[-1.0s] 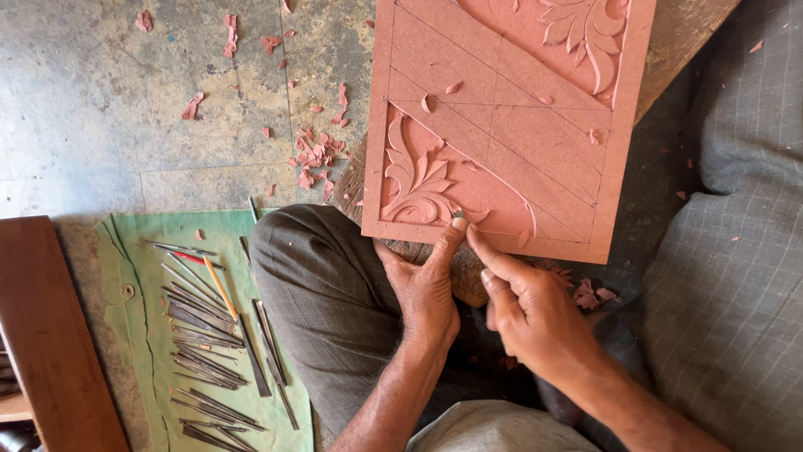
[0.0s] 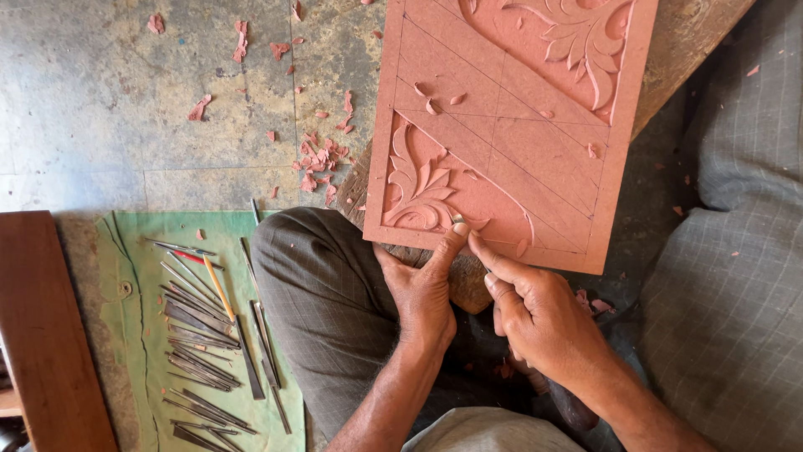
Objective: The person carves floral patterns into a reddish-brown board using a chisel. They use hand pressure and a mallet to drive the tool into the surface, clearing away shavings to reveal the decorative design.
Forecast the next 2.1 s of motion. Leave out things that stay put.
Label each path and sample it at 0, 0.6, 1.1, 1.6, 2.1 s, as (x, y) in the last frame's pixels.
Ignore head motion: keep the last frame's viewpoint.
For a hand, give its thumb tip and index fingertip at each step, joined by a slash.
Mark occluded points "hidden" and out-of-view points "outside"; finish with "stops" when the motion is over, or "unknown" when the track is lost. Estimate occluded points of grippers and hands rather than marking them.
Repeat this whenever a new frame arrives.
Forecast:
carving chisel with dark wooden handle: (499, 284) (489, 265) (502, 275) (493, 269) (505, 269)
left hand: (459, 231)/(398, 207) (429, 222)/(391, 205) (463, 227)/(401, 205) (454, 219)/(398, 201) (464, 227)/(401, 205)
right hand: (489, 284)/(471, 234) (469, 266)/(455, 218) (498, 280)/(475, 228) (483, 270)/(463, 222) (497, 274)/(476, 226)

